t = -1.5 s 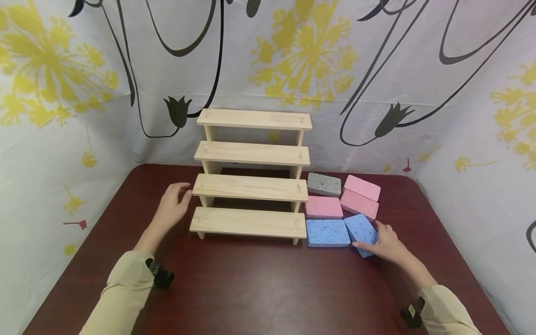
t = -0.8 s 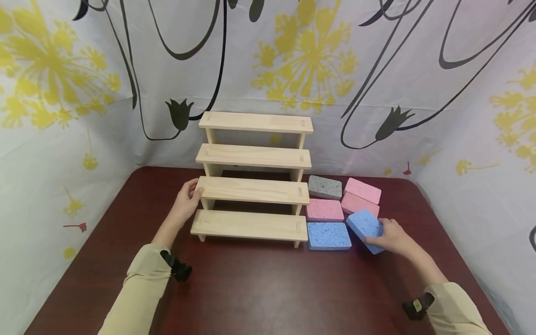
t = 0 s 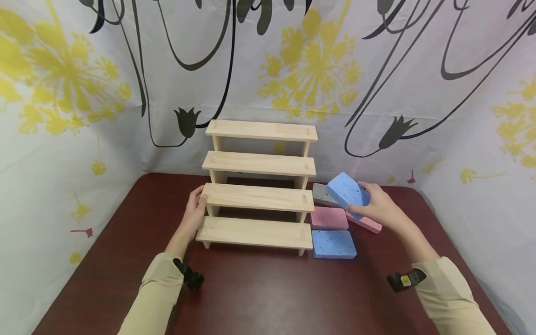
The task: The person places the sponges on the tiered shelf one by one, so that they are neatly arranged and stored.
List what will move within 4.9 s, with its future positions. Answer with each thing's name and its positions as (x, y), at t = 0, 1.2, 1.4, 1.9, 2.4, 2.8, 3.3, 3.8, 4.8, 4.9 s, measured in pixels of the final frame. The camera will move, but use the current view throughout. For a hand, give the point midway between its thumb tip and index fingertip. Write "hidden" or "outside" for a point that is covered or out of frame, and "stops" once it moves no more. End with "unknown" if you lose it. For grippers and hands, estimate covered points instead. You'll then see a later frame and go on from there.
blue sponge: (348, 194) (294, 163) (283, 156) (267, 144) (249, 128) (239, 121) stops
right hand: (358, 195) (305, 162) (295, 156) (277, 144) (258, 126) (248, 118) (247, 120) (245, 121) (270, 135) (276, 138)

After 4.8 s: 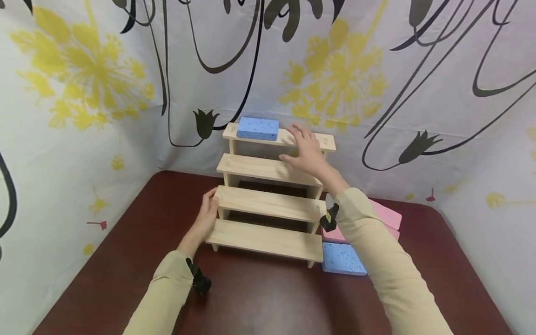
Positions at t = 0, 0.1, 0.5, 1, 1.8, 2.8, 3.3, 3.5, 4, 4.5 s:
blue sponge: (344, 259) (344, 259) (344, 259) (344, 259) (344, 259) (347, 260) (356, 256) (359, 249) (363, 232) (365, 205)
right hand: (288, 142) (293, 145) (314, 156) (339, 175) (352, 232) (348, 260) (361, 256) (364, 249) (368, 231) (371, 205)

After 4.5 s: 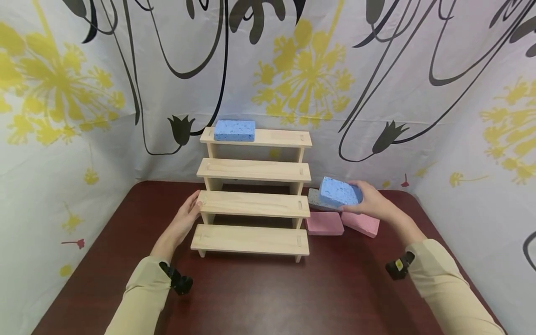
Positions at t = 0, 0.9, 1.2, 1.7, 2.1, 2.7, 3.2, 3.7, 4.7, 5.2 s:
blue sponge: (341, 195) (320, 163) (312, 155) (298, 142) (288, 133) (281, 133) stops
right hand: (349, 195) (330, 162) (321, 154) (307, 141) (299, 133) (291, 131) (291, 131) (292, 129) (322, 152) (327, 172)

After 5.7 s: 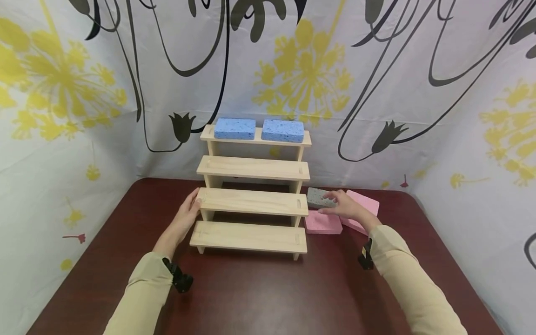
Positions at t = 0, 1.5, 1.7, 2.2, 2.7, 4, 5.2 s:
pink sponge: (323, 221) (321, 216) (326, 212) (332, 203) (335, 192) (307, 169) (255, 161)
right hand: (326, 205) (325, 217) (328, 213) (336, 204) (341, 193) (313, 170) (260, 160)

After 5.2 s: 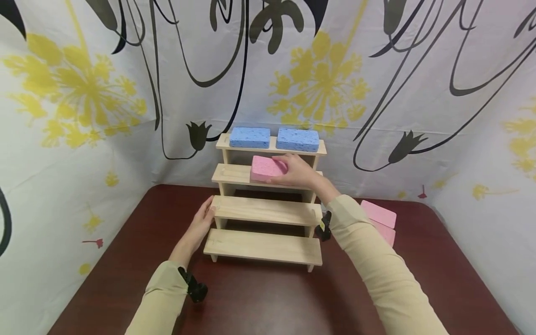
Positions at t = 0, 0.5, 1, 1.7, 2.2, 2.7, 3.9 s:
pink sponge: (270, 170) (251, 169) stops
right hand: (275, 169) (257, 167) (252, 170) (254, 168) (272, 173) (292, 179) (360, 204)

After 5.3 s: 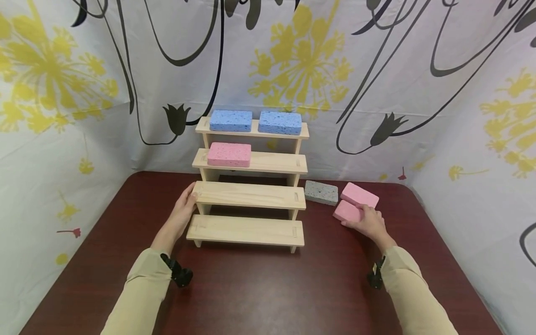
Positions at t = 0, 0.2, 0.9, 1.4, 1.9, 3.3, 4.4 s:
pink sponge: (352, 215) (351, 214) (348, 207) (339, 191) (332, 171) (280, 156) (277, 158)
right hand: (356, 214) (355, 214) (352, 206) (344, 191) (338, 172) (285, 156) (281, 156)

